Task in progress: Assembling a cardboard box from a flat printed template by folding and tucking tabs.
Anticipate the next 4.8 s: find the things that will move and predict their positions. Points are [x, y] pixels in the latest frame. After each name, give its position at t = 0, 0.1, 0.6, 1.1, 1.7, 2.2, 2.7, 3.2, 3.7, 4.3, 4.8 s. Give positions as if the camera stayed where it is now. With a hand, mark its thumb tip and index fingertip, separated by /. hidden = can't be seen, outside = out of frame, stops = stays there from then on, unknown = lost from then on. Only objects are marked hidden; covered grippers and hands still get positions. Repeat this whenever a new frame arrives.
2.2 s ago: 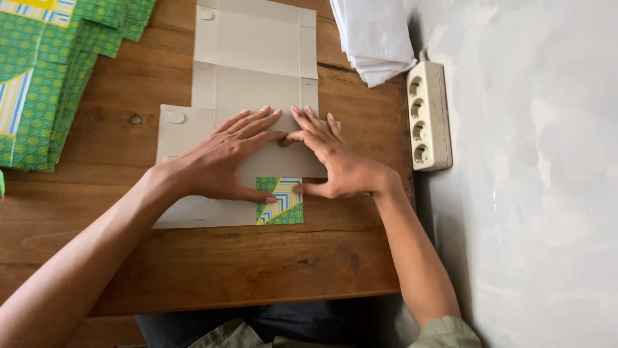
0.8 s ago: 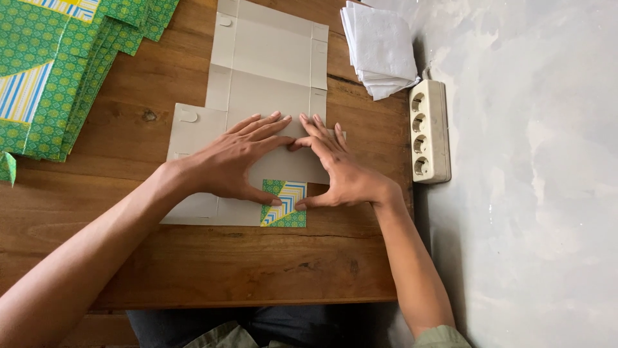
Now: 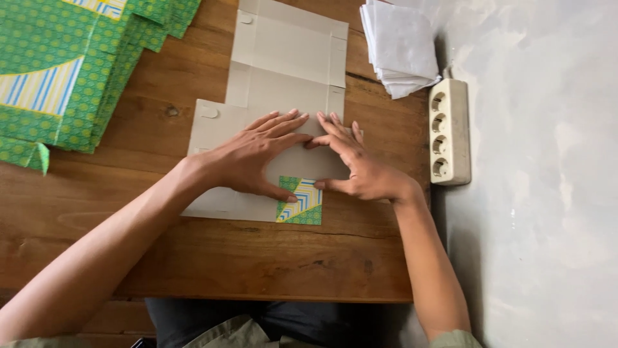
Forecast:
left hand: [296, 207]/[309, 142] [296, 205]/[309, 140] [293, 204]/[304, 138] [219, 242]/[141, 197] [269, 274]/[243, 199] [238, 171]/[240, 147] [243, 188]/[236, 146] [241, 219]/[245, 136] [241, 174]/[238, 142] [247, 218]/[242, 145] [244, 181]/[239, 145]
right hand: [311, 192]/[308, 149] [311, 191]/[307, 149] [309, 202]/[310, 143] [313, 220]/[302, 150] [316, 189]/[273, 145] [306, 180]/[276, 178] stops

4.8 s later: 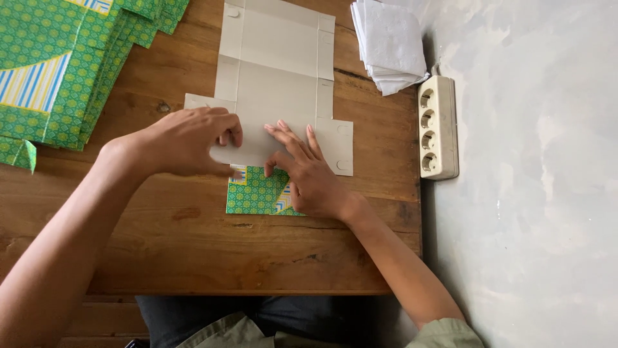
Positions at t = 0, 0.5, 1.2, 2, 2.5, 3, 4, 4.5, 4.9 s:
green patterned cardboard box template: [275, 103] [278, 107] [276, 107] [282, 108] [286, 104] [286, 100] [291, 102] [285, 104] [283, 103]
left hand: [236, 178]/[230, 143] [236, 175]/[233, 144] [241, 218]/[247, 128] [199, 177]/[239, 168] [214, 150]/[208, 121] [222, 147]/[208, 111] [280, 137]/[260, 98] [295, 181]/[305, 152] [294, 188]/[299, 156]
right hand: [301, 178]/[269, 174] [299, 178]/[270, 175] [301, 177]/[274, 171] [365, 177]/[331, 179] [338, 172]/[352, 170] [327, 164]/[335, 167] [320, 176]/[336, 170] [304, 169]/[319, 163] [312, 147]/[316, 135]

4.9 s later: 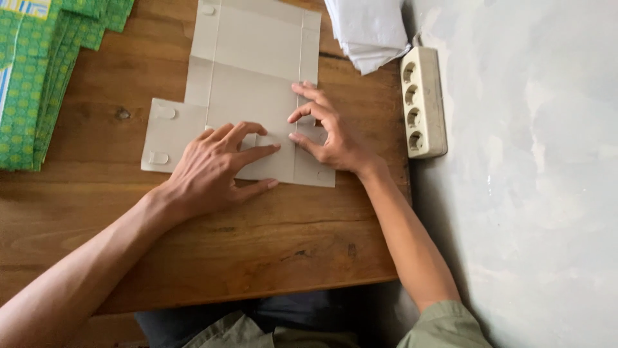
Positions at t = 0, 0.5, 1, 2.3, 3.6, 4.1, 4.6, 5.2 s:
left hand: [273, 184]/[275, 149] [272, 183]/[275, 150] [273, 185]/[276, 147] [273, 184]/[276, 149] [268, 182]/[275, 151] [267, 181]/[275, 152] [267, 182]/[275, 152] [238, 159]/[256, 132]
right hand: [288, 139]/[292, 125] [285, 184]/[283, 117] [287, 170]/[281, 113] [285, 180]/[277, 110] [285, 159]/[275, 112] [287, 181]/[274, 111] [288, 145]/[275, 113] [283, 157]/[276, 110]

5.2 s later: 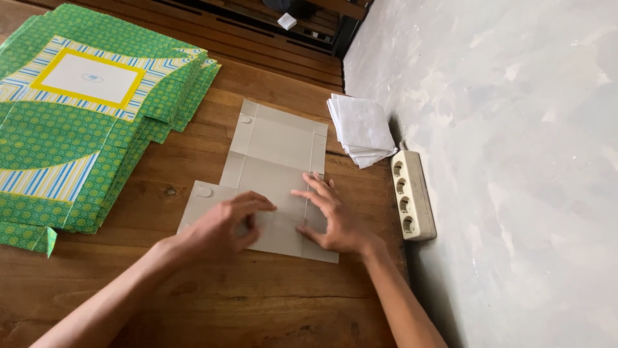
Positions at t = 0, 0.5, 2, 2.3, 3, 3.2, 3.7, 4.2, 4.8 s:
left hand: [256, 233]/[273, 211] [244, 210]/[242, 202] unknown
right hand: [295, 233]/[291, 194] [285, 238]/[248, 223] [294, 236]/[252, 221] [293, 238]/[252, 221] [290, 237]/[251, 221] [289, 237]/[251, 222] [289, 239]/[250, 223] [289, 238]/[250, 222] [291, 238]/[256, 215]

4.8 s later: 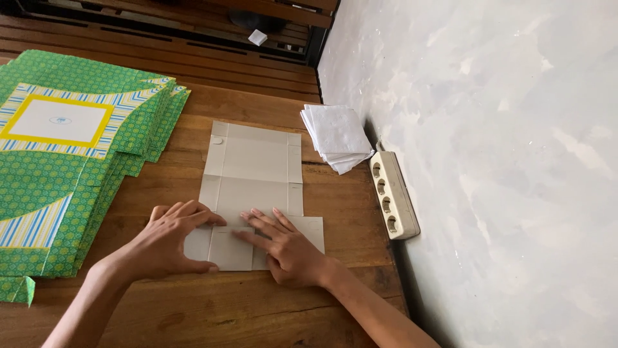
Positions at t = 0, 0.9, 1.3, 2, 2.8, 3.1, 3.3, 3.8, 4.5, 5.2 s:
green patterned cardboard box template: [250, 198] [250, 202] [250, 198] [246, 204] [242, 190] [253, 203] [271, 233] [273, 249] [216, 266] [224, 264]
left hand: [218, 272]/[224, 227] [196, 260]/[216, 229] [187, 255]/[205, 223] [213, 261]/[231, 253] [228, 241]/[238, 229] [262, 305]/[278, 261] [253, 268]/[257, 226] [256, 299]/[265, 244] [203, 262]/[226, 232] [248, 284]/[244, 213]
right hand: [273, 252]/[234, 234] [297, 240]/[279, 217] [315, 241]/[295, 214] [297, 223]/[286, 202] [302, 213]/[309, 275] [329, 207]/[339, 224] [356, 206]/[359, 210] [364, 179]/[323, 203] [264, 241]/[246, 245] [269, 228]/[261, 219]

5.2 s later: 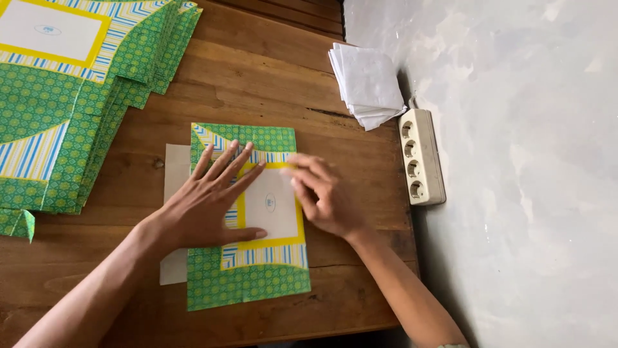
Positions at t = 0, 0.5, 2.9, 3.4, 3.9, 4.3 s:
left hand: [266, 238]/[265, 162] [262, 248]/[279, 182] unknown
right hand: [292, 182]/[283, 170] [295, 184]/[299, 142] [298, 187]/[290, 160] [294, 204]/[292, 158] [294, 208]/[291, 158] [293, 228]/[290, 157]

